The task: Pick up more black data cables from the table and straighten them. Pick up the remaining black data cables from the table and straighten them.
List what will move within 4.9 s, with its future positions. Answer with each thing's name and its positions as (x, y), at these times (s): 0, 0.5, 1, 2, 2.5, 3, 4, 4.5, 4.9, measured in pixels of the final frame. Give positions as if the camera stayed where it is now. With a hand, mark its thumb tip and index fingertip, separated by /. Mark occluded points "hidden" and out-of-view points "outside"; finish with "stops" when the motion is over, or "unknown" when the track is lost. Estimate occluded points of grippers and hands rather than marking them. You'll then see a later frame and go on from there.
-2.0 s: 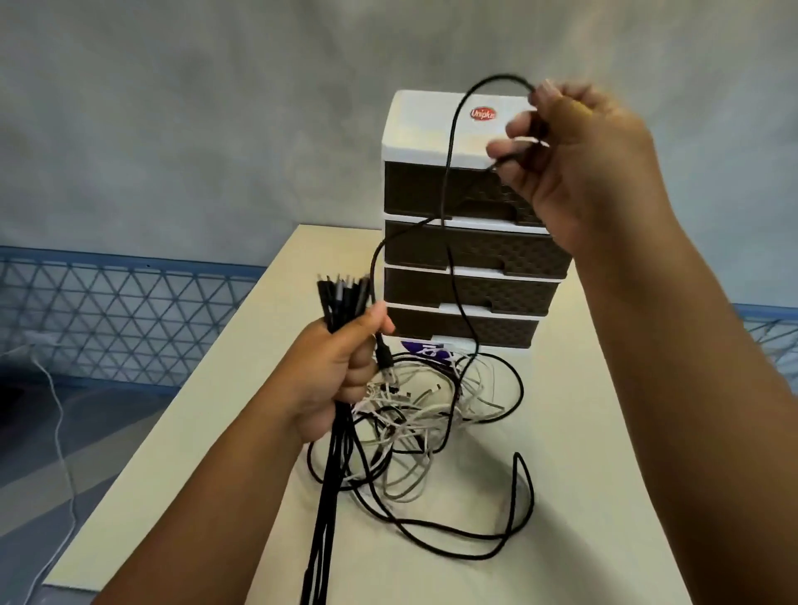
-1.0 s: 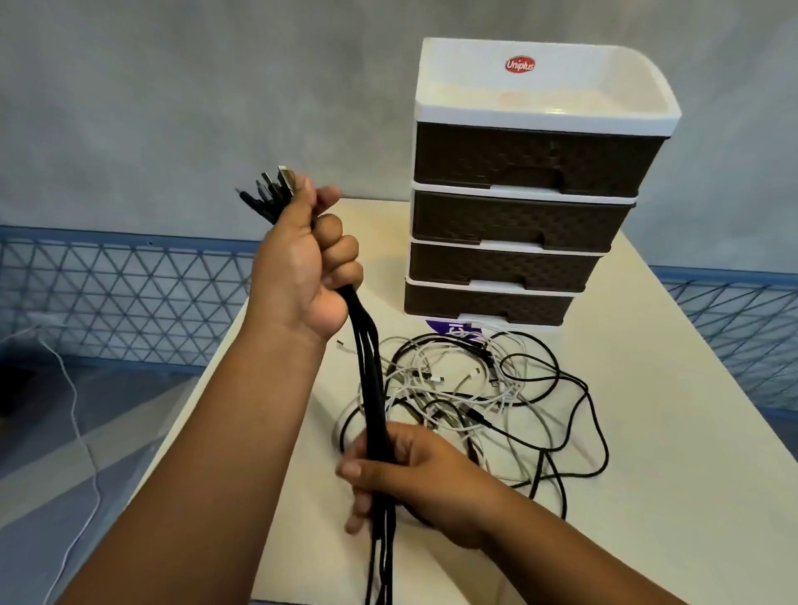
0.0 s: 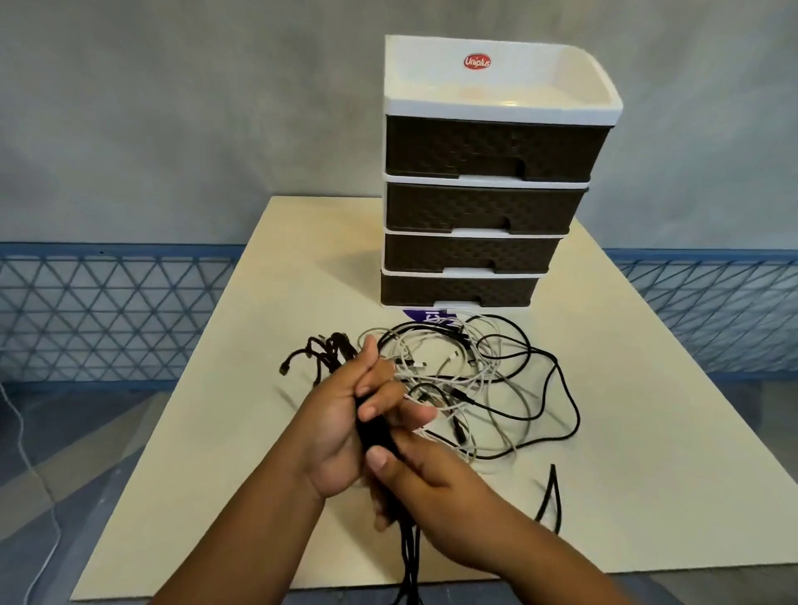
bundle of black data cables: (377, 437) (348, 532) (346, 598) (302, 511) (331, 453) (314, 473) (261, 583) outside (317, 597)
black multi-head charging cable: (551, 493) (505, 502) (374, 474) (458, 286) (478, 364) (397, 425) (343, 593) (574, 579) outside
left hand: (368, 337)/(360, 393) (333, 379)/(316, 437) (299, 423)/(284, 516) (278, 345)/(283, 400) (331, 305)/(378, 342) (353, 369)/(330, 392) (300, 420)/(259, 463) (377, 418)/(370, 516) (286, 371)/(329, 435)
right hand: (368, 449)/(373, 484) (525, 452)/(512, 465) (405, 466)/(394, 443) (438, 150)/(412, 169) (409, 232)/(380, 226) (398, 373)/(360, 347) (371, 440)/(394, 551) (476, 365)/(491, 403) outside

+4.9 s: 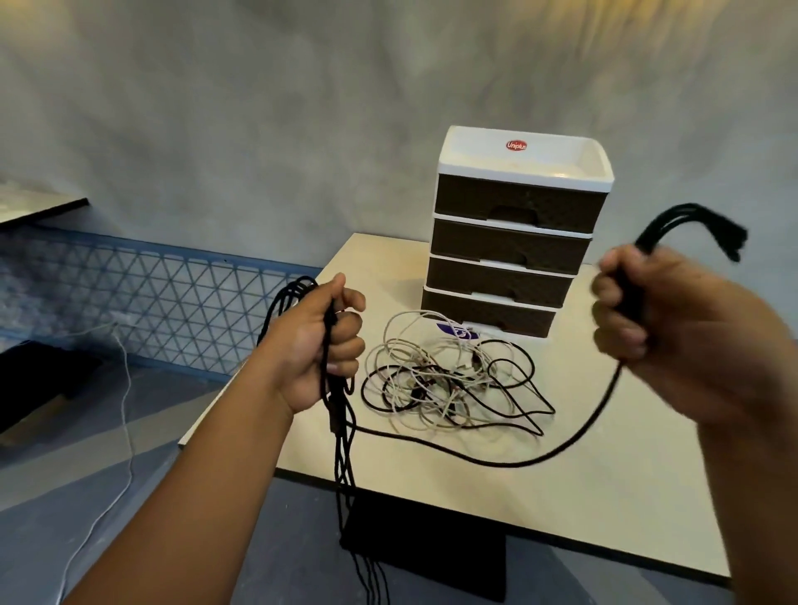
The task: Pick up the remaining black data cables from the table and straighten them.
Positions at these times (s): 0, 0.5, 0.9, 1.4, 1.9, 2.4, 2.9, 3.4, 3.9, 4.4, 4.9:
bundle of black data cables: (337, 397) (375, 440) (309, 423) (275, 442) (249, 460) (295, 501) (308, 479) (349, 434) (358, 458) (383, 472) (380, 487)
black multi-head charging cable: (549, 452) (424, 426) (586, 233) (615, 250) (499, 416) (358, 465) (354, 431) hidden hidden hidden hidden
left hand: (346, 277)/(360, 307) (391, 305)/(434, 336) (330, 316)/(340, 336) (337, 337)/(366, 379) (347, 368)/(294, 404) (380, 404)/(371, 461) (365, 365)/(373, 402) (391, 389)/(411, 412) (387, 416)/(365, 482) (408, 479)/(397, 550) (412, 540)/(377, 586)
right hand: (620, 259)/(606, 268) (407, 382)/(411, 390) (661, 224)/(654, 239) outside/(769, 321) (524, 413)/(515, 440) (328, 476)/(335, 482) (354, 448)/(357, 472) (374, 421)/(347, 414) (423, 392)/(384, 445) (398, 383)/(346, 415) (353, 388)/(345, 406)

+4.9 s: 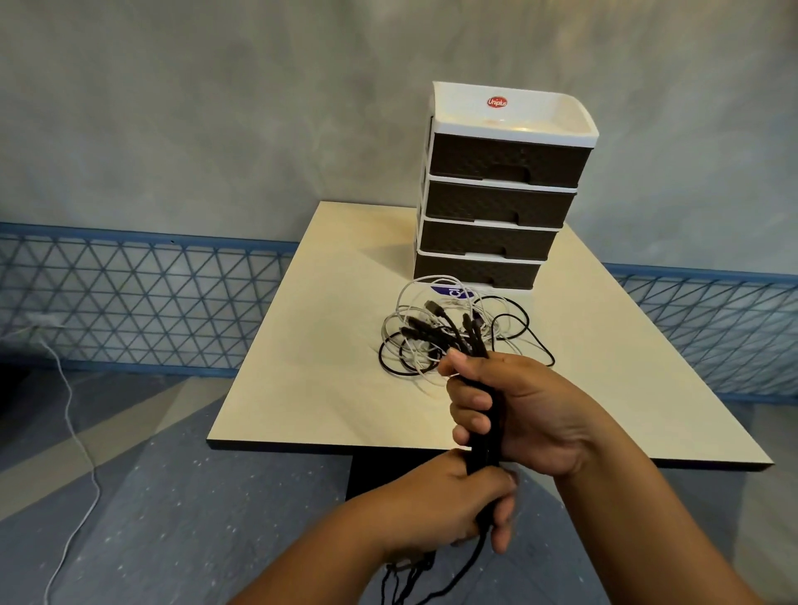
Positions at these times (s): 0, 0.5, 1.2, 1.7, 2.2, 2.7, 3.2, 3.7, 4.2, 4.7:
bundle of black data cables: (486, 437) (499, 395) (430, 381) (402, 403) (389, 402) (388, 374) (447, 317) (474, 309) (496, 302) (470, 295)
thin black USB cable: (526, 337) (526, 337) (526, 337) (526, 337) (526, 337) (526, 337) (527, 326) (551, 276) (518, 259) (523, 308)
left hand: (514, 477)/(501, 520) (472, 415)/(483, 409) (410, 249)/(411, 301) (375, 304)/(382, 331) (388, 292)/(354, 334) (391, 265)/(363, 304) (436, 231)/(439, 258) (469, 236)/(488, 251) (491, 235)/(510, 257) (424, 219)/(450, 241)
right hand: (446, 352)/(435, 370) (452, 360)/(475, 379) (403, 431)/(436, 465) (383, 424)/(419, 456) (361, 437)/(381, 460) (470, 425)/(461, 419) (481, 355)/(486, 358) (540, 243)/(535, 250) (502, 260)/(502, 260) (513, 328)/(499, 342)

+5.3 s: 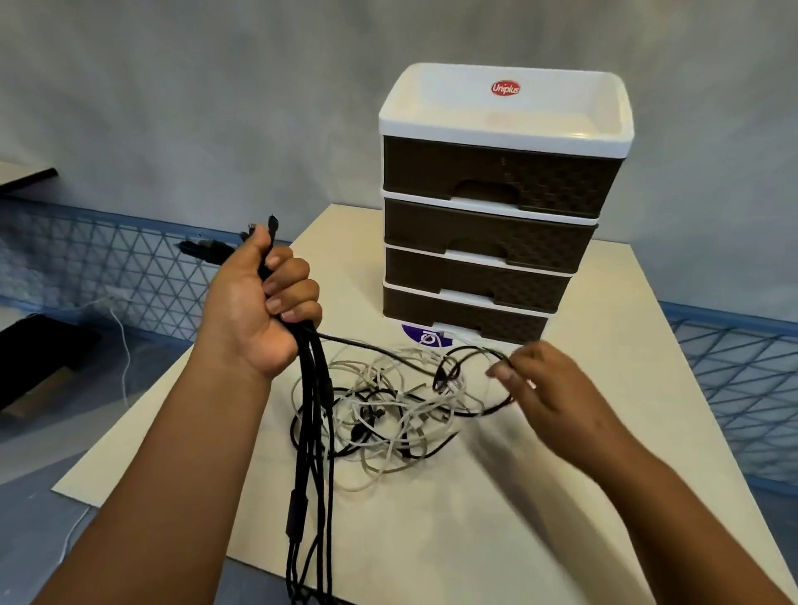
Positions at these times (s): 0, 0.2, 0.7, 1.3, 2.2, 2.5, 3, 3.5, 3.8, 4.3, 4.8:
bundle of black data cables: (312, 368) (331, 369) (371, 383) (354, 351) (352, 377) (341, 401) (330, 399) (263, 385) (96, 416) outside outside
thin black USB cable: (449, 362) (495, 315) (490, 182) (377, 279) (395, 134) (436, 59) (459, 184) (388, 198) (295, 389) outside (34, 537)
tangle of white cables: (387, 412) (387, 412) (387, 412) (397, 352) (435, 323) (430, 337) (418, 418) stops
left hand: (269, 225)/(273, 264) (328, 228)/(338, 256) (440, 280)/(444, 292) (364, 207)/(372, 215) (418, 265)/(413, 277) (396, 321)/(375, 319) (362, 274)/(366, 298) (262, 230)/(267, 270) (64, 218)/(61, 274) outside outside
right hand: (500, 357)/(492, 377) (503, 250)/(497, 296) (502, 137)/(461, 165) (395, 350)/(403, 344) (420, 178)/(422, 195) (471, 109)/(449, 132) (502, 79)/(475, 102) (510, 83)/(478, 98) (454, 270)/(439, 272) (288, 451)/(280, 381) (222, 354)/(214, 329)

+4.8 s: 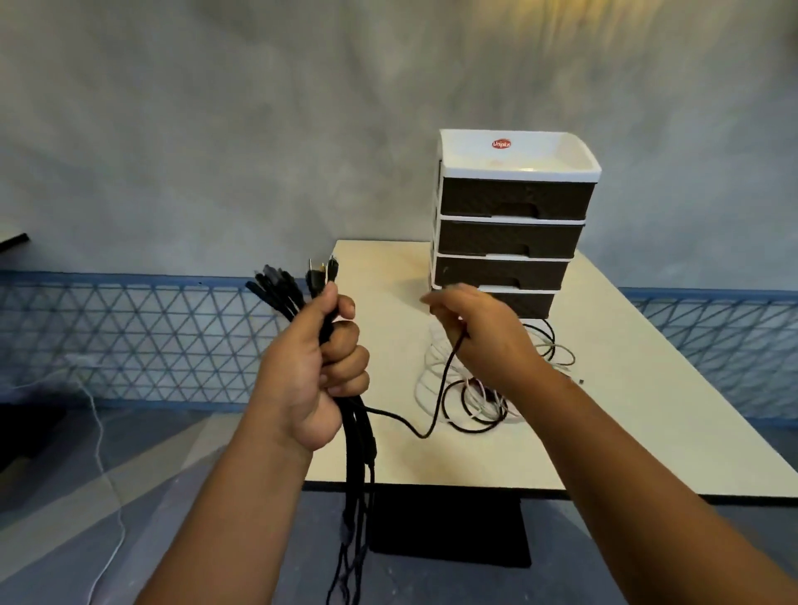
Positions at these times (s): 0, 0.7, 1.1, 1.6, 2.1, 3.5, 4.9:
bundle of black data cables: (353, 412) (421, 467) (482, 508) (467, 491) (539, 498) (463, 379) (449, 331)
thin black USB cable: (443, 380) (528, 468) (596, 566) (575, 530) outside hidden hidden
black braided cable with silver plug: (471, 409) (471, 409) (471, 409) (471, 409) (471, 409) (471, 409) (483, 319)
left hand: (331, 286)/(346, 315) (438, 356)/(431, 382) (540, 415)/(519, 448) (474, 344)/(480, 388) (517, 341)/(538, 393) (446, 277)/(437, 311) (441, 243)/(462, 277)
right hand: (440, 307)/(423, 296) (530, 398)/(513, 343) (519, 404)/(502, 391) (572, 444)/(577, 457) (584, 466)/(562, 460) (472, 430)/(459, 440) (477, 285)/(471, 267)

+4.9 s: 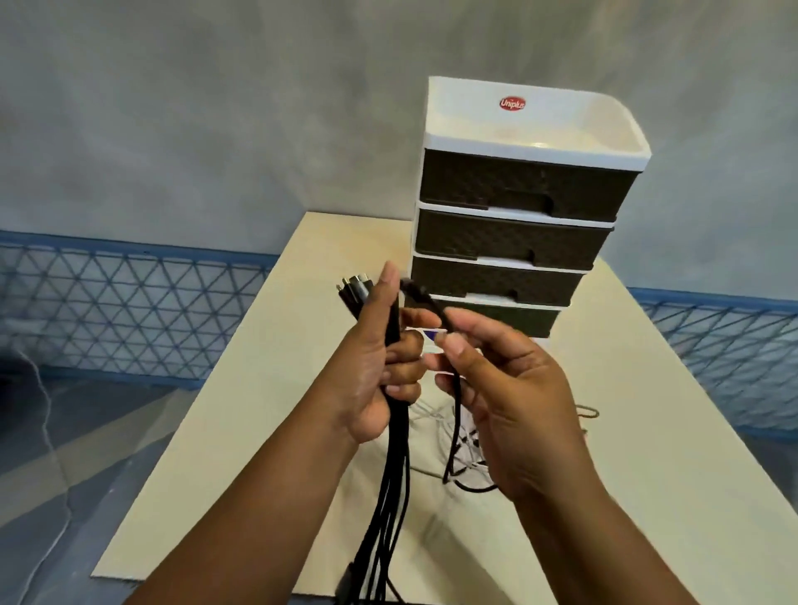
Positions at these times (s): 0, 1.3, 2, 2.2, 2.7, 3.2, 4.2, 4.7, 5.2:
bundle of black data cables: (398, 418) (398, 397) (428, 403) (423, 400) (402, 405) (404, 408) (422, 419) (433, 429) (435, 442)
black braided cable with silver plug: (455, 393) (492, 308) (509, 286) (514, 308) (496, 324) (501, 376) (479, 406) (491, 433) (491, 438)
short black USB cable: (517, 391) (517, 391) (517, 391) (517, 391) (517, 391) (517, 391) (595, 414) (601, 509) (615, 526)
tangle of white cables: (459, 443) (489, 351) (469, 370) (460, 367) (456, 384) (462, 422) stops
left hand: (396, 269)/(430, 322) (414, 276)/(409, 284) (455, 301)/(450, 308) (444, 302)/(431, 323) (416, 299)/(402, 304) (394, 273)/(398, 311) (402, 280)/(414, 326) (422, 292)/(430, 339) (427, 302)/(430, 349)
right hand: (448, 348)/(442, 314) (531, 266)/(512, 258) (530, 222)/(514, 215) (544, 251)/(530, 248) (539, 271)/(509, 292) (534, 353)/(523, 381) (602, 289)/(578, 311) (645, 430)/(615, 435) (667, 450)/(641, 457)

